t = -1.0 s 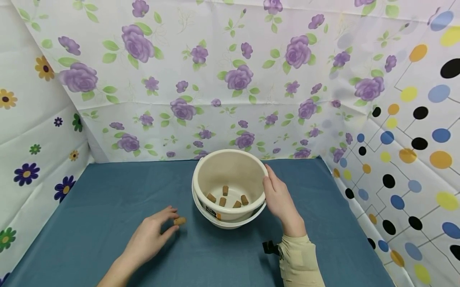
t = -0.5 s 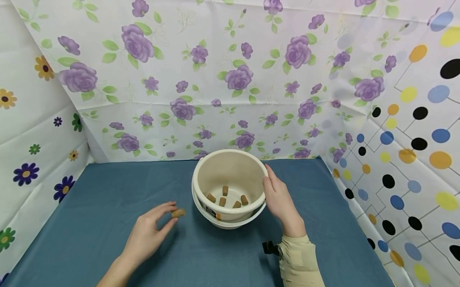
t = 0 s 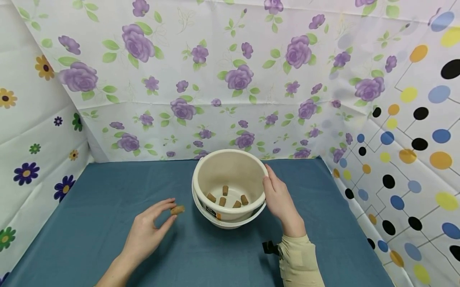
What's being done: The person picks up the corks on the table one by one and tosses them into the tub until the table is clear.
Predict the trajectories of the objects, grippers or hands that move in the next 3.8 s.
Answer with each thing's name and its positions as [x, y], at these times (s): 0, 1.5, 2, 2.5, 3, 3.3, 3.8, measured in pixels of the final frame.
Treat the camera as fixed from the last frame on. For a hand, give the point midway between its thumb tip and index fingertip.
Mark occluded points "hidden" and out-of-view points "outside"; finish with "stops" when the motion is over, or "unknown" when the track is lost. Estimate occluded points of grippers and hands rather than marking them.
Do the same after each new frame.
brown cork: [178, 210] [199, 190] [218, 186] [228, 182] [233, 181] stops
left hand: [176, 208] [199, 190] [216, 187] [225, 182] [230, 181] stops

